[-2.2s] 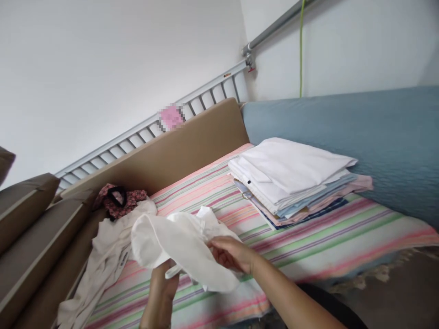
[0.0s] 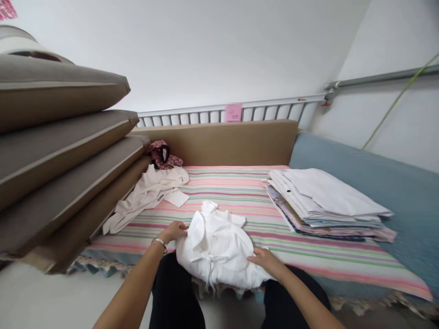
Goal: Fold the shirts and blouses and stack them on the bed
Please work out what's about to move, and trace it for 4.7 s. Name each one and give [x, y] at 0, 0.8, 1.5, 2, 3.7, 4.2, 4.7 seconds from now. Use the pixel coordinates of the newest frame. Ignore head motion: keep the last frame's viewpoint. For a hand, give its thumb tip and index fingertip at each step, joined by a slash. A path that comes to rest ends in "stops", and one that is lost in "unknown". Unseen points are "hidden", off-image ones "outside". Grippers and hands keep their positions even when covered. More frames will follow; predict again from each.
white tie-front blouse: [216, 249] [227, 175] [219, 203] [232, 234] [221, 247] [220, 232] [220, 231]
left hand: [188, 231]/[186, 230] [174, 155]/[167, 161] [146, 139]/[142, 146] unknown
right hand: [248, 258]/[242, 253] [298, 132]/[286, 136] [333, 137]/[316, 144] [287, 189]/[285, 201] [291, 269]/[288, 262] [284, 254]/[278, 247] [265, 239]/[261, 233]

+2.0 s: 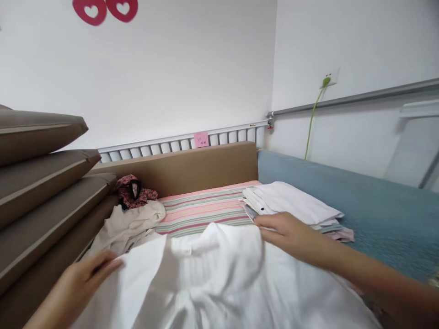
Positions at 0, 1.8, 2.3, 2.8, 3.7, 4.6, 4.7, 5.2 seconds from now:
white tie-front blouse: [209, 292] [209, 301] [205, 278] [205, 275] [205, 275] [210, 266] stops
right hand: [252, 221]/[254, 234] [286, 309]/[282, 298] [274, 289]/[268, 280] [253, 273]/[249, 265] [232, 248]/[228, 235] [220, 268]/[212, 263] [220, 268]/[212, 268] [220, 274]/[208, 265]

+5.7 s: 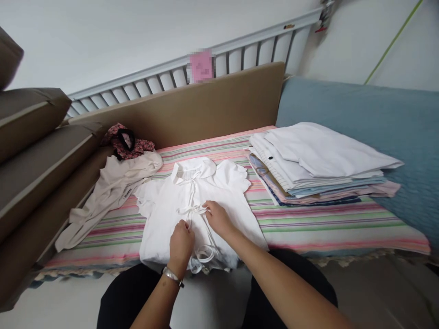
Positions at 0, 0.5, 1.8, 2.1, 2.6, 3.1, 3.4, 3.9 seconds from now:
left hand: [188, 230]/[190, 229] [186, 227]/[185, 229] [204, 239]/[201, 221] [202, 244]/[203, 227] [188, 225]/[189, 215] [192, 181]/[193, 180] [191, 176]/[193, 177] [200, 206]/[199, 193]
right hand: [209, 211]/[202, 205] [210, 235]/[196, 229] [230, 204]/[228, 197] [220, 208]/[222, 197] [226, 203]/[228, 195] [230, 203]/[229, 196] [229, 202]/[229, 195] [234, 199]/[235, 192]

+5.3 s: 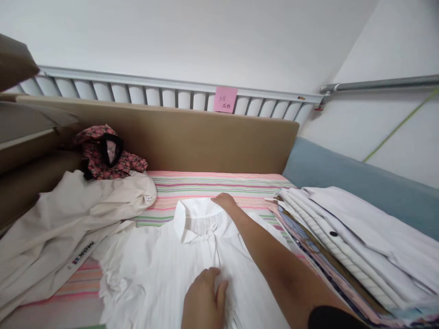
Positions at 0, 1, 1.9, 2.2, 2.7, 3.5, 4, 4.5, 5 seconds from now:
white tie-front blouse: [192, 279] [204, 300] [199, 313] [188, 323] [187, 315] [202, 305] [213, 305] [216, 299] [205, 302]
left hand: [223, 279]/[221, 272] [196, 240]/[202, 241] [194, 244]/[203, 253] [199, 256]/[209, 260] [171, 247]/[160, 236] [185, 253]/[191, 240] [179, 245]/[183, 238] [180, 242]/[180, 236] [183, 244]/[186, 239]
right hand: [213, 200]/[214, 199] [210, 236]/[210, 236] [207, 242]/[206, 233] [175, 258]/[163, 248] [177, 231]/[177, 233] [191, 222]/[190, 233] [249, 248]/[235, 224] [246, 238]/[237, 218] [219, 257]/[211, 231]

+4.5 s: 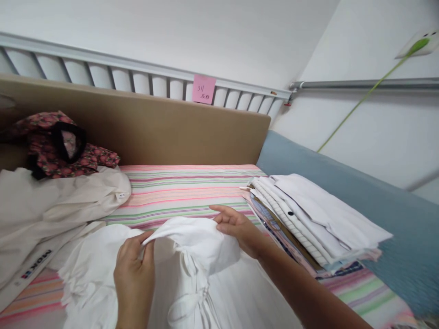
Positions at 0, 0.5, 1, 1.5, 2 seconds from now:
white tie-front blouse: [185, 288] [175, 292] [183, 288] [191, 279] [189, 276]
left hand: [153, 238]/[153, 232] [155, 240]/[159, 235] [171, 249]/[177, 238] [183, 262]/[187, 255] [184, 262]/[187, 253]
right hand: [217, 227]/[210, 208] [190, 247]/[184, 224] [182, 190]/[179, 187] [203, 201]/[200, 199] [204, 211]/[200, 203]

